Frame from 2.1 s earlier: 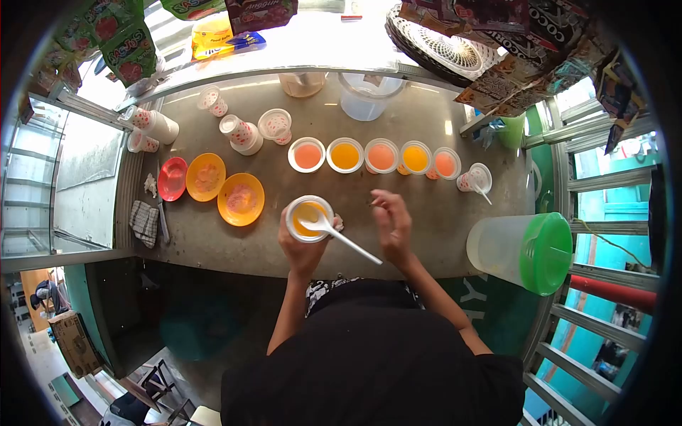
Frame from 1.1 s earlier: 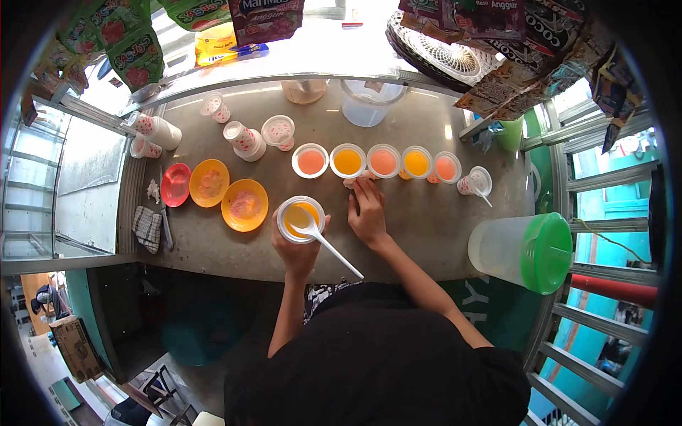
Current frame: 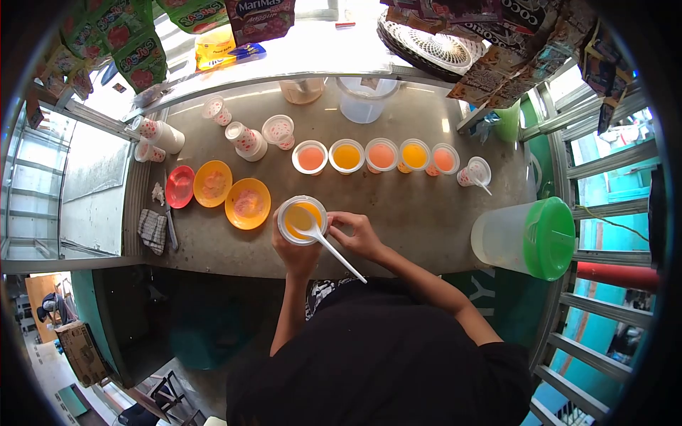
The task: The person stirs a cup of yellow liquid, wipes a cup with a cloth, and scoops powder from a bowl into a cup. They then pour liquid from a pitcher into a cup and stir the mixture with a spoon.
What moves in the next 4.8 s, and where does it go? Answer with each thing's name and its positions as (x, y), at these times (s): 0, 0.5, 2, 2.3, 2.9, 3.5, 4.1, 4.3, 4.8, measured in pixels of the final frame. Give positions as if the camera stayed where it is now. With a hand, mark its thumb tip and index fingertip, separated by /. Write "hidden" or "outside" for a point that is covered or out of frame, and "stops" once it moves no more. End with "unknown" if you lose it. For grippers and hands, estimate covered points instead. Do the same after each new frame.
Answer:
plastic cup of yellow drink: (302, 220) (344, 219) (402, 249) (406, 254) stops
white plastic spoon: (329, 247) (364, 251) (417, 265) (418, 263) (422, 262) (424, 257) (426, 254) (421, 264) (423, 261)
crumpled white wiping cloth: (325, 205) (297, 235) stops
left hand: (330, 220)/(296, 206) (369, 225)/(343, 206) (416, 263)/(408, 234) (421, 268)/(414, 239) stops
right hand: (328, 227)/(328, 220) (359, 270)/(374, 253) (411, 267)/(415, 262) (419, 267)/(420, 262) stops

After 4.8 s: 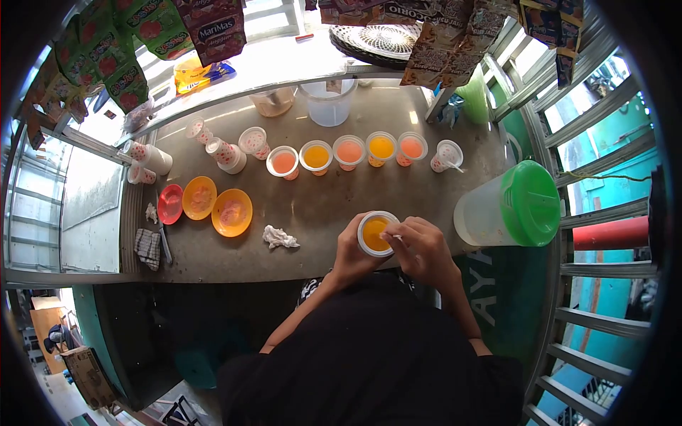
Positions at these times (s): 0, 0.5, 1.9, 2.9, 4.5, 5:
white plastic spoon: (390, 236) (388, 236) (392, 255) (396, 251) (401, 243) (402, 243)
right hand: (390, 239)/(390, 233) (388, 240)/(385, 233) (394, 259)/(391, 251) (397, 256)/(396, 248) (399, 245)/(398, 239) (399, 244)/(400, 239)

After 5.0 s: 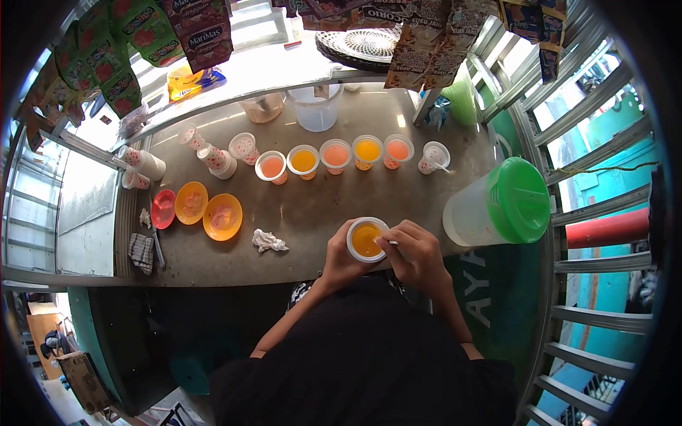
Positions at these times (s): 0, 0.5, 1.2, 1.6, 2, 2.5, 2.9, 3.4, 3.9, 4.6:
right hand: (382, 243)/(383, 238) (381, 243)/(382, 236) (378, 245)/(378, 237) (382, 246)/(381, 241) (402, 246)/(404, 240) (390, 248)/(392, 242) (394, 244)/(396, 239) (377, 244)/(376, 239) (378, 241)/(377, 238) (371, 246)/(372, 239)

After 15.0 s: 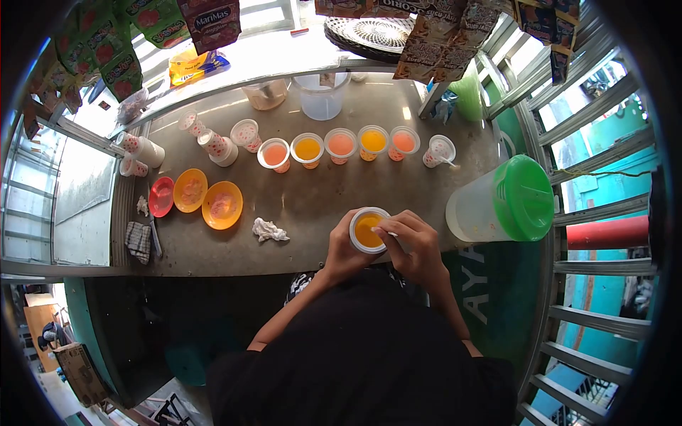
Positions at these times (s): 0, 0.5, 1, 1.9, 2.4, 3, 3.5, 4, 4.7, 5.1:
plastic cup of yellow drink: (371, 230) (371, 229) (370, 229) (391, 213) (401, 211) (394, 210) (396, 208) (397, 206) (407, 191) (409, 185)
white plastic spoon: (383, 232) (386, 231) (388, 232) (439, 226) (420, 213) (415, 208) (421, 203) (418, 209) (431, 198) (427, 178)
right hand: (379, 233)/(380, 228) (384, 232)/(384, 227) (384, 234)/(384, 227) (451, 233)/(454, 229) (418, 215)/(420, 207) (427, 222)/(427, 211) (416, 209)/(416, 199) (419, 215)/(418, 206) (429, 205)/(429, 194) (426, 182)/(426, 173)

